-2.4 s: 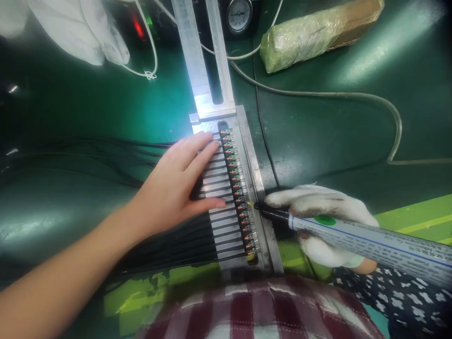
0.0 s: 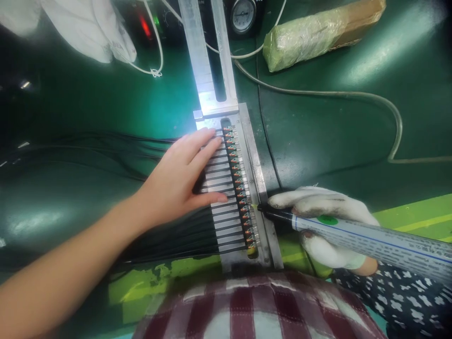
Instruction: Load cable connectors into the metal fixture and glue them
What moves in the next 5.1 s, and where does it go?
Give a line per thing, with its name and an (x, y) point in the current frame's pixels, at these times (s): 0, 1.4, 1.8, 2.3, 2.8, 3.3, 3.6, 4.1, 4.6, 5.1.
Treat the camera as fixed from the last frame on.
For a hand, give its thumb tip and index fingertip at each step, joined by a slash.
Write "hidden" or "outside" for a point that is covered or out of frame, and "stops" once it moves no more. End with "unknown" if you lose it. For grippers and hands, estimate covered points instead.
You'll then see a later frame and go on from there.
glue dispenser syringe: (364, 240) (374, 260) (376, 264) (375, 260) (376, 256) (383, 282) (381, 278) (382, 284) (381, 279) (380, 276)
right hand: (292, 231)/(290, 220) (294, 238)/(293, 231) (295, 241)/(296, 236) (295, 237)/(297, 235) (293, 237)/(296, 230) (298, 253)/(300, 248) (295, 249)/(296, 244) (300, 254)/(301, 251) (297, 251)/(297, 247) (297, 249)/(297, 243)

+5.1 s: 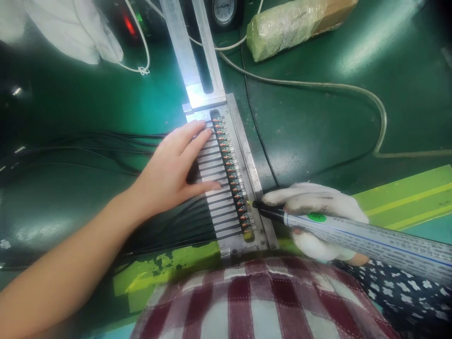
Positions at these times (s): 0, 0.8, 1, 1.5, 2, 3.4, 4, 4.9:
glue dispenser syringe: (357, 236) (364, 258) (362, 256) (364, 260) (363, 258) (371, 276) stops
right hand: (285, 224)/(283, 217) (291, 237)/(288, 232) (290, 236)/(289, 233) (293, 243)/(289, 236) (291, 239)/(289, 233) (293, 252)/(292, 248) (299, 253)/(295, 248) (297, 249)/(294, 245)

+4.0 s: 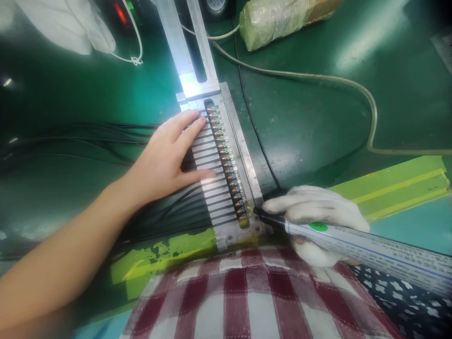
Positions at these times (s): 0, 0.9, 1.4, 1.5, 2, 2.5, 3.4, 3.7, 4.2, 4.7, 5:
glue dispenser syringe: (357, 247) (355, 244) (356, 243) (354, 242) (367, 264) (360, 256) (364, 259) (363, 259) (362, 256) (370, 276) (367, 271)
right hand: (289, 231)/(285, 226) (287, 228)/(284, 223) (287, 226)/(284, 221) (286, 225)/(283, 221) (302, 240)/(297, 238) (290, 236)/(287, 231) (293, 240)/(291, 236) (293, 236)/(289, 234) (290, 236)/(287, 230) (297, 249)/(293, 248) (294, 245)/(291, 243)

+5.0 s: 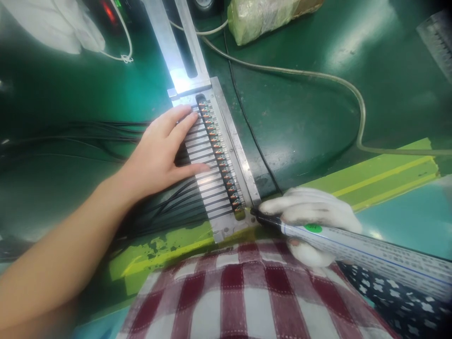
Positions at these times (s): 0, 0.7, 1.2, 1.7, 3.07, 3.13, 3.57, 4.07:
glue dispenser syringe: (353, 248) (355, 252) (353, 249) (355, 247) outside outside hidden outside
tape-wrapped sleeve: (275, 13) (275, 13) (275, 13) (275, 13) outside outside outside (272, 11)
right hand: (286, 230)/(282, 228) (288, 234)/(285, 231) (285, 234)/(281, 229) (285, 234)/(282, 227) outside outside unknown

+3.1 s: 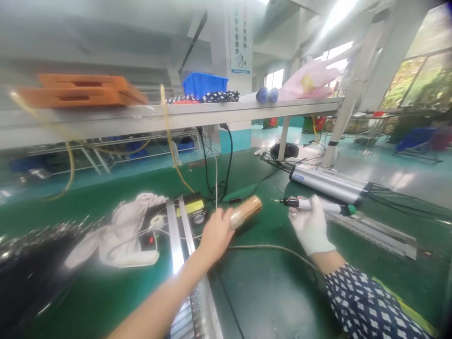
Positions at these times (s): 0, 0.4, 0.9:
glue dispenser syringe: (316, 205) (274, 218) (235, 201)
tape-wrapped sleeve: (243, 213) (230, 249) (229, 246)
left hand: (229, 230)/(231, 214) (207, 274)/(214, 245) (236, 242)/(229, 232)
right hand: (312, 193)/(301, 199) (267, 207)/(258, 216) (235, 225)/(229, 222)

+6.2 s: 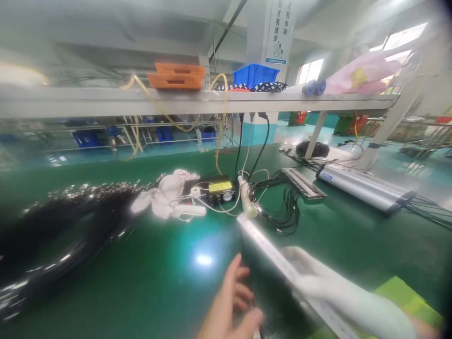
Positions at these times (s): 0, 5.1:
right hand: (293, 283)/(280, 259) (253, 184)/(255, 183)

